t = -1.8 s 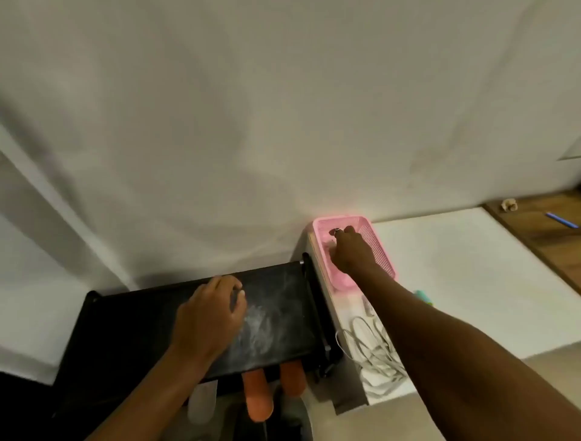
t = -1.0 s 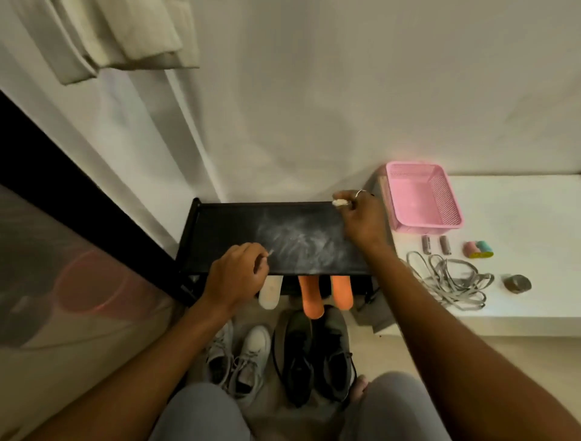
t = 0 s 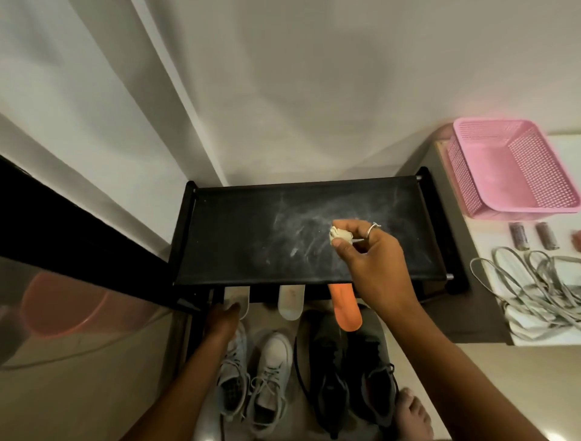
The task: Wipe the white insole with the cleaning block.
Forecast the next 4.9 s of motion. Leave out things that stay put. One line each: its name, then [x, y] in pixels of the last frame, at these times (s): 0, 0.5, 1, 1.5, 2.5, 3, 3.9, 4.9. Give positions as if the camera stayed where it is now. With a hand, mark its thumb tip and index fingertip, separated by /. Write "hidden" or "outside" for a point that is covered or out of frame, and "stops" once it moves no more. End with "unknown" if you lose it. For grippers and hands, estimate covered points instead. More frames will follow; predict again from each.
small white cleaning block: [340, 235] [330, 247] [259, 355] hidden hidden hidden hidden hidden
white insole: [237, 299] [237, 310] [162, 417] hidden hidden hidden hidden hidden
left hand: [238, 305]/[231, 305] [225, 326]/[232, 327] outside unknown
right hand: [336, 238]/[334, 224] [327, 250]/[322, 238] [253, 374]/[228, 341] unknown

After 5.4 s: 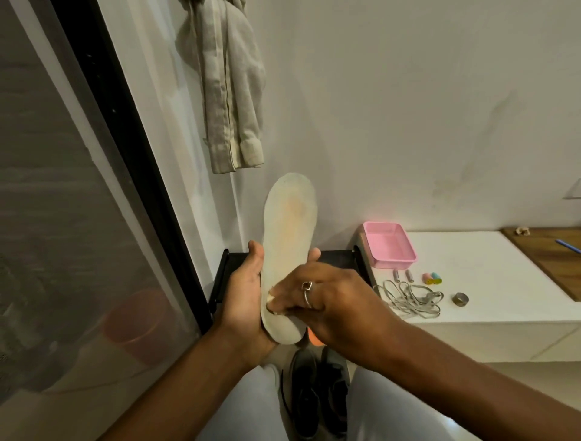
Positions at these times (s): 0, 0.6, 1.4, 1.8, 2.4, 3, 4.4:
small white cleaning block: [271, 301] [276, 286] [266, 305] [266, 314] [283, 281] [263, 299] [268, 278]
white insole: [287, 256] [286, 255] [282, 254] [280, 252] [283, 249] [283, 251] [279, 272]
left hand: [254, 240]/[311, 252] [253, 241]/[308, 248] [248, 238]/[308, 246] [247, 235]/[304, 243] [247, 239]/[299, 244] [253, 235]/[312, 253] [249, 233]/[304, 245]
right hand: [285, 321]/[270, 307] [287, 299]/[277, 287] [279, 311]/[269, 303] [280, 323]/[268, 314] [300, 295]/[285, 282] [274, 310]/[264, 300] [277, 298]/[269, 282]

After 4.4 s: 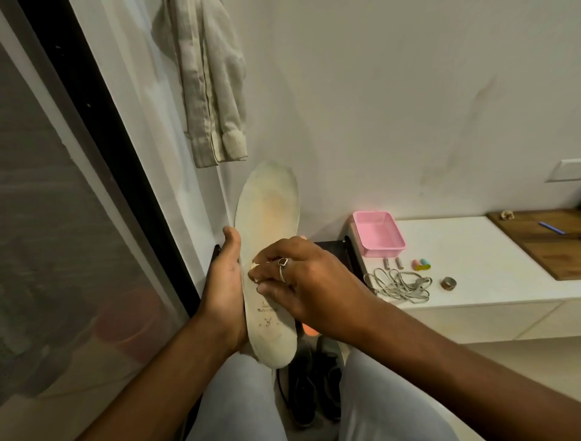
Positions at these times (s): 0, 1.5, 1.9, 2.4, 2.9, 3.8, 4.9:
small white cleaning block: [254, 268] hidden hidden [270, 252] [267, 249] [262, 242] [264, 256]
white insole: [265, 262] [281, 288] [283, 290] [276, 283] [282, 286] [275, 303] [269, 304]
left hand: [234, 224]/[290, 234] [263, 230]/[321, 255] [268, 232]/[323, 259] [261, 226]/[315, 246] [266, 228]/[321, 251] [249, 229]/[300, 241] [247, 227]/[292, 237]
right hand: [264, 287]/[256, 271] [290, 239]/[281, 231] [281, 233]/[273, 228] [281, 264]/[273, 255] [288, 239]/[280, 234] [271, 248]/[267, 246] [275, 269]/[268, 263]

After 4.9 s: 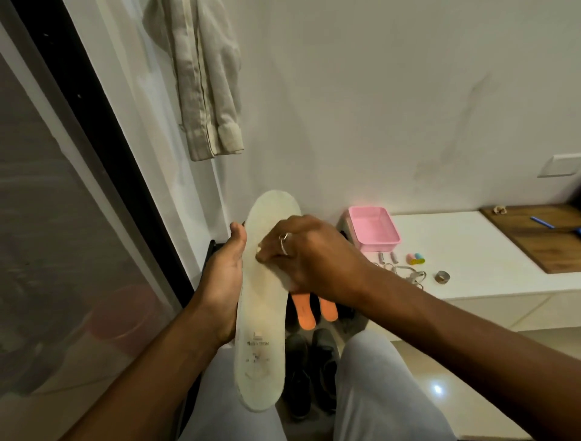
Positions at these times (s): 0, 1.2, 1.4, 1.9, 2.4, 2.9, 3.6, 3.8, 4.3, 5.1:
small white cleaning block: [259, 250] [255, 273] [260, 248] [245, 273] hidden hidden hidden hidden [278, 207] [294, 224]
white insole: [263, 298] [263, 296] [265, 301] [258, 298] [264, 298] [269, 305] [269, 302] [265, 302] [271, 307] [270, 310]
left hand: [241, 221]/[287, 231] [238, 221]/[284, 233] [239, 221]/[285, 232] [233, 218]/[283, 234] [239, 222]/[287, 235] [249, 222]/[297, 241] [251, 223]/[296, 234] [249, 222]/[293, 233] [257, 224]/[305, 244] [253, 226]/[302, 242]
right hand: [270, 263]/[263, 258] [267, 280]/[261, 272] [266, 256]/[262, 249] [254, 279]/[248, 272] [261, 266]/[257, 258] [283, 212]/[281, 209] [288, 227]/[284, 224] [287, 243]/[282, 238] [284, 213]/[282, 202] [301, 223]/[296, 217]

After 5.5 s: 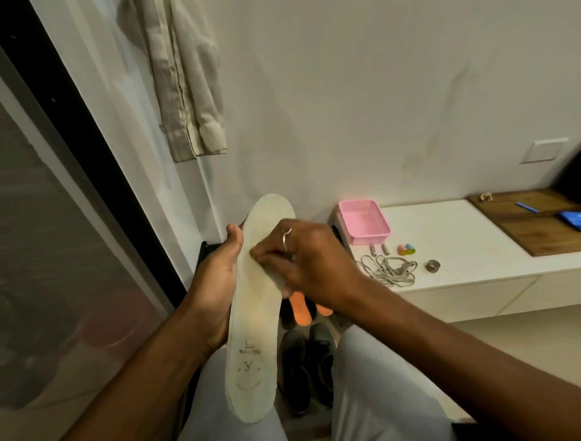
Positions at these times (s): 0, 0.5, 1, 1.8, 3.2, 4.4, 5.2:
white insole: [257, 306] [256, 300] [257, 306] [254, 287] [259, 272] [260, 272] [239, 256]
left hand: [237, 224]/[282, 230] [233, 222]/[281, 229] [236, 220]/[283, 229] [230, 217]/[279, 226] [235, 220]/[285, 237] [234, 220]/[282, 231] [205, 214]/[258, 229]
right hand: [264, 255]/[258, 247] [261, 263]/[256, 253] [280, 239]/[274, 232] [260, 238]/[256, 229] [275, 212]/[270, 206] [264, 234]/[259, 225] [240, 288]/[235, 278]

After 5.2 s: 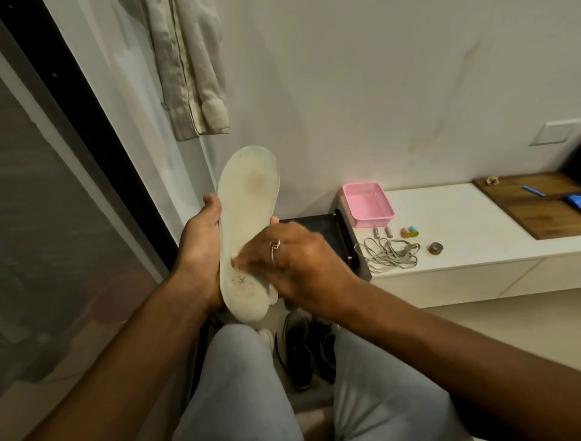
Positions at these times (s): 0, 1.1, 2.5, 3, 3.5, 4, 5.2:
small white cleaning block: hidden [232, 266] [236, 258] [243, 244] [249, 230] [255, 218] hidden
white insole: [246, 232] [252, 214] [259, 220] [263, 218] [265, 219] [264, 211] [254, 219]
left hand: [212, 190]/[265, 205] [223, 193]/[277, 203] [228, 198]/[277, 209] [238, 209]/[269, 211] [243, 215]/[264, 209] [235, 202]/[277, 199] [226, 205]/[267, 205]
right hand: [247, 261]/[242, 252] [241, 268]/[234, 259] [247, 256]/[243, 246] [257, 241]/[253, 238] [266, 245]/[261, 240] [262, 218]/[258, 210] [257, 238]/[259, 239]

